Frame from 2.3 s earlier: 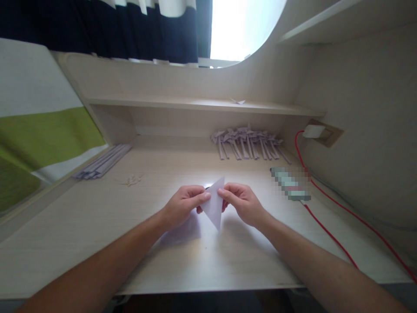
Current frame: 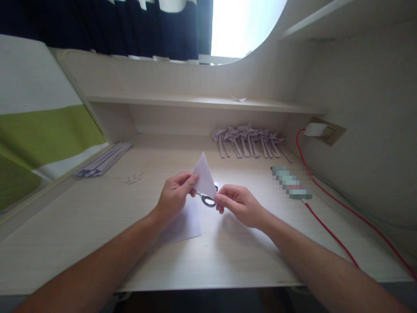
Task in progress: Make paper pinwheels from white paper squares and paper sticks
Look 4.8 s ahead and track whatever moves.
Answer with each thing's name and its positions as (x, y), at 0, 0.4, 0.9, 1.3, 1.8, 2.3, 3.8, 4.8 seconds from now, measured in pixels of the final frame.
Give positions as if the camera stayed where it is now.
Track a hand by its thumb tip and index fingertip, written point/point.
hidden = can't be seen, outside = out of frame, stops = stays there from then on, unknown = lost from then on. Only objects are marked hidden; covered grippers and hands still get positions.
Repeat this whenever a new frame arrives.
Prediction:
creased white paper square: (204, 177) (205, 179) (209, 187) (207, 188) (212, 192) (209, 181) (213, 191) (216, 185)
left hand: (200, 176)/(198, 189) (202, 178)/(199, 192) (200, 181)/(206, 183) (205, 187)/(205, 184) (209, 192)/(209, 194) (205, 182)/(207, 181) (204, 185)/(204, 189) (206, 193)/(206, 197)
right hand: (214, 196)/(218, 207) (214, 196)/(217, 206) (219, 193)/(217, 195) (219, 193)/(218, 196) (218, 195)/(214, 184) (216, 183)/(214, 183) (217, 187)/(214, 194) (214, 190)/(208, 195)

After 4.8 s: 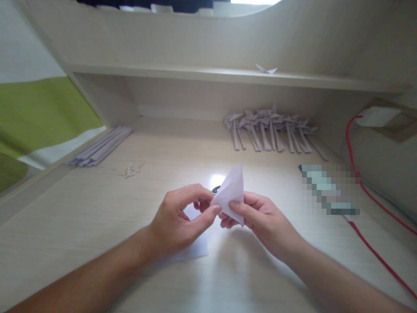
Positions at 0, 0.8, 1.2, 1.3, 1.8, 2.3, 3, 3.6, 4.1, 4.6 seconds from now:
creased white paper square: (231, 196) (231, 201) (229, 198) (228, 199) (228, 200) (229, 205) (229, 209) (229, 212) (229, 207) (226, 197)
left hand: (218, 206)/(217, 212) (219, 211)/(223, 224) (216, 209)/(214, 217) (215, 207)/(211, 217) (215, 204)/(217, 211) (214, 205)/(216, 214) (216, 208)/(218, 216) (214, 209)/(213, 218) (215, 206)/(213, 216) (212, 194)/(208, 209)
right hand: (229, 204)/(219, 207) (234, 214)/(222, 224) (230, 202)/(226, 205) (230, 202)/(225, 208) (232, 202)/(226, 206) (238, 197)/(234, 202) (246, 188)/(241, 198) (248, 187)/(243, 194) (241, 195)/(236, 199) (224, 223)/(225, 225)

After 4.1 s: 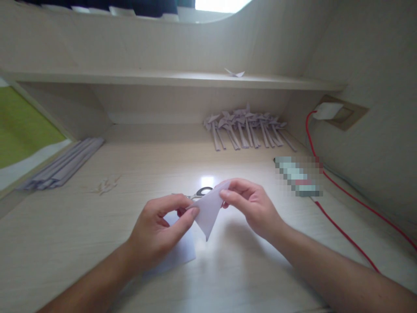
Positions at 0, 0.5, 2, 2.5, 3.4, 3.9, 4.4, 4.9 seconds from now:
creased white paper square: (209, 209) (206, 199) (197, 217) (203, 201) (174, 177) (160, 165) (141, 156) (167, 169)
stack of flat white paper squares: (179, 252) (179, 252) (179, 252) (179, 252) (179, 252) (167, 247) (161, 251) (163, 252)
left hand: (196, 210)/(195, 220) (192, 198)/(190, 214) (194, 197)/(191, 212) (188, 191)/(186, 203) unknown
right hand: (218, 196)/(215, 199) (205, 224)/(207, 226) (209, 213)/(212, 224) (217, 192)/(219, 200) (209, 203)/(210, 199) (173, 247)/(185, 215) (180, 232)/(178, 231) (208, 202)/(206, 195)

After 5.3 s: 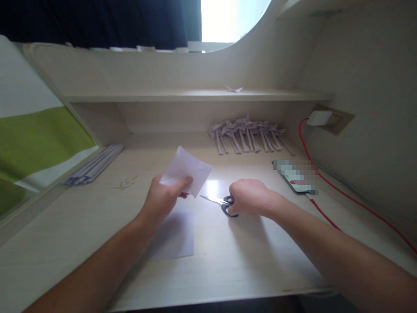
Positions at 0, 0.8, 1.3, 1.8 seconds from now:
creased white paper square: (187, 171) (185, 171) (185, 177) (190, 182)
black-handled scissors: (221, 203) (227, 198) (230, 195) (224, 181)
left hand: (194, 178)/(189, 179) (188, 174)/(189, 178) (192, 179)/(190, 179) (192, 181)/(187, 196)
right hand: (232, 208)/(235, 204) (239, 205)/(243, 209) (240, 204)/(244, 207) (220, 198)/(223, 197)

